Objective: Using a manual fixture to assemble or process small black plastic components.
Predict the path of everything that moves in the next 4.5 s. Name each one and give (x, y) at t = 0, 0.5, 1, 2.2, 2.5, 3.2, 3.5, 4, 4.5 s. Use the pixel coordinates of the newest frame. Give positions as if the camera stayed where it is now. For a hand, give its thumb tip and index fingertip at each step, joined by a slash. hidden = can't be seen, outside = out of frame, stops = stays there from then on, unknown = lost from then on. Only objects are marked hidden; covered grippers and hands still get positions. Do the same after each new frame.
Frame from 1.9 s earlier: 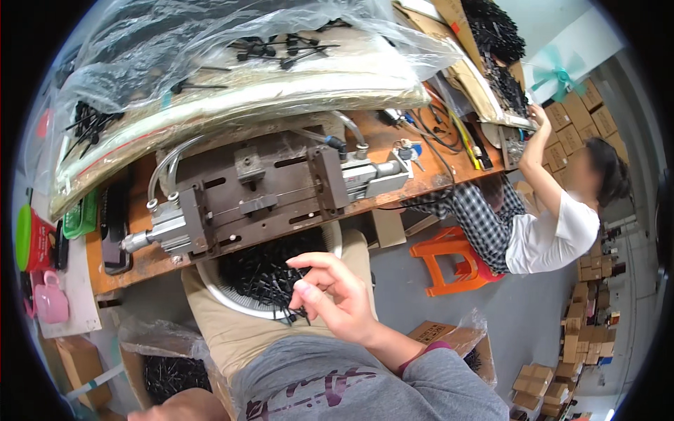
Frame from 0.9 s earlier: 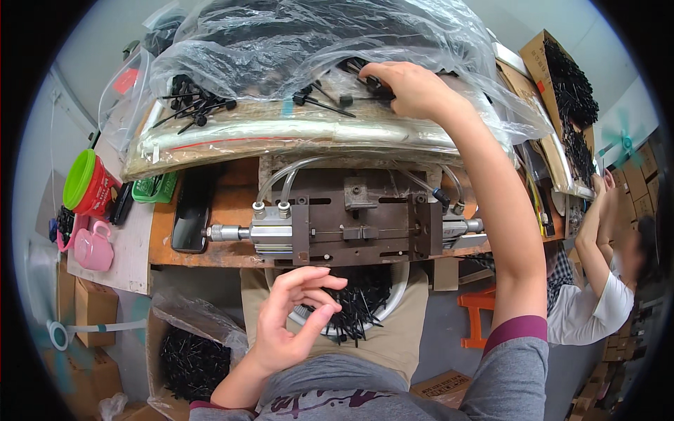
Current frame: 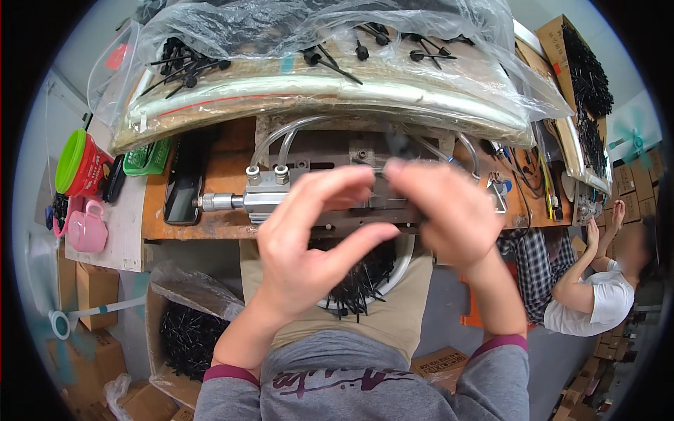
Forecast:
black plastic stem: hidden (386, 177) (386, 177) (386, 177) (388, 177) (415, 199) (408, 222) (367, 195) hidden
black plastic stem: hidden (424, 223) (451, 237) (416, 253) (368, 225) (368, 199) (368, 212) hidden hidden
black plastic stem: hidden (445, 258) (430, 269) (368, 215) hidden hidden hidden hidden hidden
black plastic stem: (333, 67) (333, 67) (333, 67) (333, 67) (333, 67) (333, 67) (333, 67) (361, 103) (390, 144)
black plastic stem: (329, 57) (329, 57) (329, 57) (329, 57) (329, 57) (329, 57) (341, 84) (366, 141) (390, 207)
left hand: (383, 229)/(367, 181) (364, 262)/(369, 240) (366, 253)/(369, 233) (389, 291)/(399, 266) (366, 274)/(369, 251) (373, 257)/(374, 235) (329, 87)/(343, 68) (335, 49)/(331, 46) (390, 185)/(401, 172)
right hand: (408, 192)/(398, 161) (423, 247)/(427, 229) (421, 255)/(434, 255) (420, 239)/(419, 233) (406, 184)/(408, 173) (427, 228)/(439, 215) (402, 255)/(407, 233) (374, 252)/(371, 237) (391, 248)/(392, 229)

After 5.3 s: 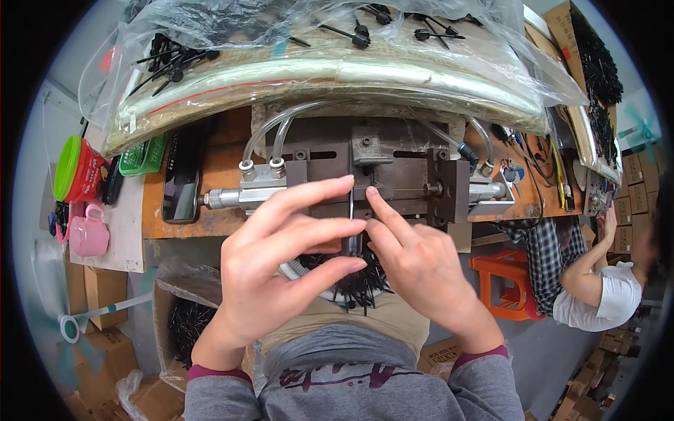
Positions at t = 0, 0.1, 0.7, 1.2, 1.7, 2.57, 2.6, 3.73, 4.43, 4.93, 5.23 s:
black plastic stem: (351, 210) (356, 208) (372, 184) (371, 188) hidden hidden hidden hidden hidden hidden hidden
black plastic stem: hidden hidden (423, 29) (402, 204) (372, 192) hidden hidden hidden hidden hidden hidden
black plastic stem: hidden hidden hidden (413, 207) (454, 232) (372, 194) (371, 194) hidden hidden hidden hidden
black plastic stem: hidden hidden hidden (430, 148) (465, 190) (464, 223) (467, 226) (373, 183) hidden hidden hidden
black plastic stem: (348, 35) (348, 35) (348, 35) (348, 35) (348, 35) (348, 35) (348, 35) (354, 46) (342, 150) (373, 199) (373, 185)
black plastic stem: hidden hidden hidden hidden hidden hidden hidden hidden (346, 138) (437, 173) (446, 199)
left hand: (349, 268)/(354, 222) (347, 270)/(354, 231) (367, 246)/(369, 231) (384, 255)/(386, 212) (371, 251)/(373, 234) (372, 253)/(374, 235) (371, 251)/(373, 233) (371, 246)/(373, 229) (387, 214)/(378, 185) (372, 261)/(377, 240) (372, 244)/(372, 227)
right hand: (380, 249)/(375, 227) (381, 238)/(379, 204) (441, 37)/(435, 21) (422, 190)/(412, 159) (447, 209)/(446, 183) (459, 214)/(454, 193) (457, 215)/(454, 194) (380, 50)/(376, 37) (390, 184)/(385, 150) (425, 221)/(435, 193) (424, 243)/(440, 212)

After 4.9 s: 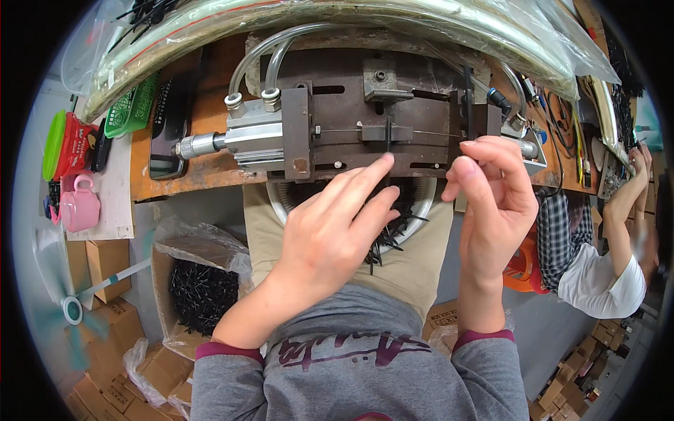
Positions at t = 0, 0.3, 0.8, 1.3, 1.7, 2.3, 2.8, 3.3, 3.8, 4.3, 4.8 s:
black plastic stem: (389, 142) (388, 127) (389, 171) hidden hidden hidden hidden hidden hidden hidden hidden
black plastic stem: (469, 116) (477, 148) (399, 144) (387, 124) hidden hidden hidden hidden hidden hidden hidden
left hand: (385, 215)/(392, 190) (385, 196)/(386, 176) (377, 243)/(381, 222) (380, 271)/(379, 236) (203, 419)/(233, 364) unknown
right hand: (452, 171)/(466, 139) (448, 198)/(470, 162) (407, 203)/(407, 183) (393, 197)/(394, 180) (371, 234)/(378, 225) (355, 294)/(364, 287) unknown

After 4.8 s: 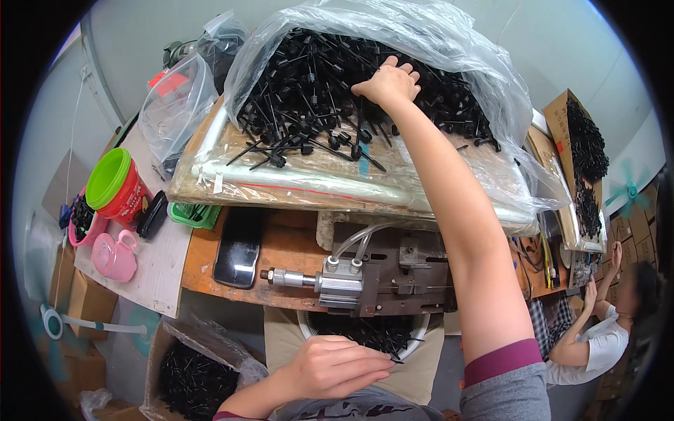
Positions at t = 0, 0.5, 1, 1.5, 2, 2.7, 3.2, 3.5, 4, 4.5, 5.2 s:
large clump of black plastic stems: (381, 89) (378, 94) (393, 101) (413, 133) (434, 156) (447, 187) stops
black plastic stem: hidden hidden hidden hidden hidden (455, 161) (423, 280) (410, 292) (410, 277) (409, 276) hidden
small bunch of black plastic stems: hidden hidden hidden hidden hidden hidden hidden hidden (438, 135) (504, 128) (468, 270)
left hand: (383, 373)/(387, 363) (382, 366)/(386, 359) (383, 371)/(385, 367) (388, 380)/(388, 377) (395, 376)/(399, 370) (393, 370)/(398, 364) (411, 313)/(426, 294) (405, 333)/(413, 319) (401, 325)/(409, 312) (400, 325)/(406, 310) (415, 356)/(428, 333)
right hand: (355, 92)/(392, 66) (365, 95)/(390, 64) (407, 126)/(402, 83) (440, 155)/(422, 107) (453, 161)/(449, 132) (460, 162)/(466, 158) (428, 268)/(425, 265) (436, 167)/(437, 150) (437, 149)/(440, 139) (517, 124)/(507, 118) (478, 261)/(470, 253)

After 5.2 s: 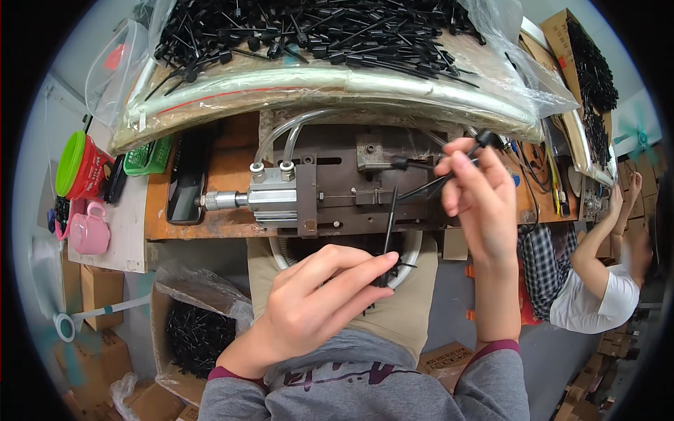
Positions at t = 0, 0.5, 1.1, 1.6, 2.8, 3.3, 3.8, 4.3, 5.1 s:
small bunch of black plastic stems: (448, 171) (460, 201) (474, 187) (464, 236) (419, 212) (378, 190) hidden hidden hidden
black plastic stem: (389, 234) (378, 191) hidden hidden hidden hidden hidden hidden hidden
black plastic stem: hidden hidden (385, 224) (376, 193) hidden hidden hidden hidden hidden
small bunch of black plastic stems: hidden hidden hidden hidden hidden hidden (389, 57) (372, 53) outside
left hand: (381, 290)/(392, 258) (378, 249)/(378, 232) (380, 283)/(384, 252) (379, 252)/(378, 231) (373, 263)/(377, 245) (371, 310)/(374, 287) (387, 325)/(391, 302) (390, 332)/(395, 313) (390, 344)/(404, 295)
right hand: (459, 156)/(449, 148) (475, 178)/(464, 179) (484, 178)/(473, 171) (451, 227)/(455, 208) (412, 248)/(419, 233) (383, 250)/(385, 237) (414, 68)/(400, 43) (397, 60)/(371, 37) outside

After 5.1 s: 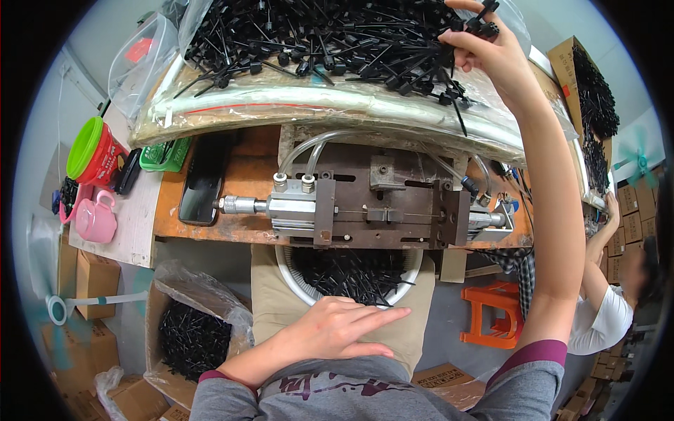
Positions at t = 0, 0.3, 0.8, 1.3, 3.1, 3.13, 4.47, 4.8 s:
small bunch of black plastic stems: (474, 25) (506, 24) (461, 196) (476, 211) (453, 292) (454, 294) (420, 299) (452, 278)
black plastic stem: hidden hidden (412, 236) (395, 263) hidden hidden hidden hidden
black plastic stem: hidden hidden hidden hidden hidden hidden (415, 276) (385, 224)
left hand: (390, 354)/(406, 307) (390, 344)/(405, 299) (384, 282)/(386, 235) (386, 299)/(392, 276) (383, 266)/(384, 247) (382, 266)/(385, 246) (405, 309)/(412, 271) (372, 278)/(389, 253)
right hand: (450, 33)/(445, 23) (487, 15)/(485, 14) (443, 200)/(427, 187) (482, 202)/(468, 185) (435, 272)/(450, 262) (434, 272)/(448, 263) (415, 275)/(421, 259) (409, 272)/(446, 228)

